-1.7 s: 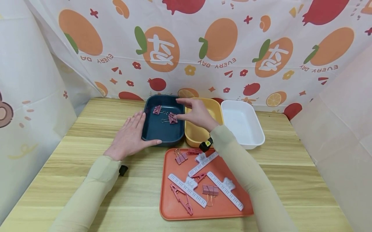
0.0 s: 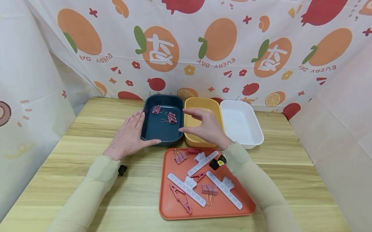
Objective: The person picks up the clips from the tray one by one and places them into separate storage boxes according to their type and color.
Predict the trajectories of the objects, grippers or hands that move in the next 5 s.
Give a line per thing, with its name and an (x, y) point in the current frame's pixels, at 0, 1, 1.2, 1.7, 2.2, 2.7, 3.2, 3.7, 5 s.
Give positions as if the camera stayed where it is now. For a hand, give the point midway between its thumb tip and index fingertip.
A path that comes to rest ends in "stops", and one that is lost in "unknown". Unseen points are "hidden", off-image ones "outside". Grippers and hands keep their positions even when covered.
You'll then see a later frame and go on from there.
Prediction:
right hand: (171, 119) (173, 131) (172, 136) (170, 149) (168, 156) (163, 160) (163, 161) (163, 162) (163, 157)

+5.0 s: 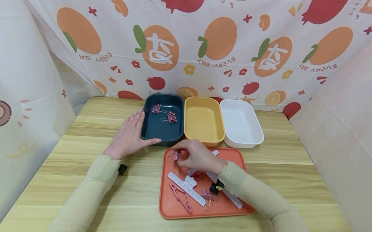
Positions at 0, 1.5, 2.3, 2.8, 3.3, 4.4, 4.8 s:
pink binder clip: (177, 155) (172, 134) (167, 120) (162, 115) (160, 113) (158, 122) (158, 122)
right hand: (163, 156) (159, 134) (154, 120) (149, 116) (147, 114) (148, 107) (152, 107)

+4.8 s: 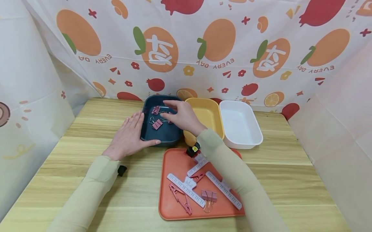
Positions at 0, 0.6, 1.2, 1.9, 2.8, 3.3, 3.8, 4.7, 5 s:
right hand: (152, 108) (160, 107) (171, 107) (183, 118) (196, 135) (198, 151) (198, 171) (199, 200) (198, 202)

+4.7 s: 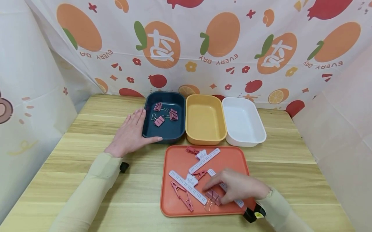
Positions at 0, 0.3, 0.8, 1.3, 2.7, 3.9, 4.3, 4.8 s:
pink binder clip: (213, 197) (212, 196) (210, 183) (209, 179) (209, 175) (206, 158) (201, 151) (197, 143)
right hand: (201, 198) (200, 200) (195, 186) (195, 181) (196, 176) (194, 158) (190, 151) (185, 143)

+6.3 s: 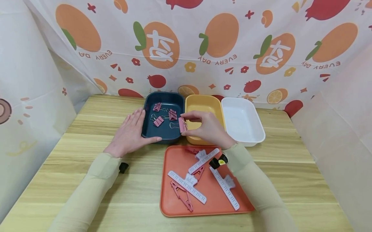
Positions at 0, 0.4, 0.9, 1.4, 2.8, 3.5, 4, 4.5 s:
pink binder clip: (182, 125) (177, 120) (171, 118) (169, 130) stops
right hand: (171, 124) (166, 119) (160, 117) (161, 113) (178, 112) (190, 119) (199, 126) (207, 135)

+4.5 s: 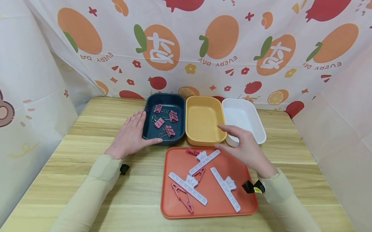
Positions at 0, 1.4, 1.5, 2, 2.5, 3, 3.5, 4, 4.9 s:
long white sealing clip: (227, 188) (227, 188) (227, 188) (227, 188) (226, 188) (228, 187) (228, 187) (227, 186) (224, 177)
right hand: (207, 136) (213, 163) (213, 164) (213, 177) (216, 184) (217, 184) (216, 180) (216, 178) (214, 170)

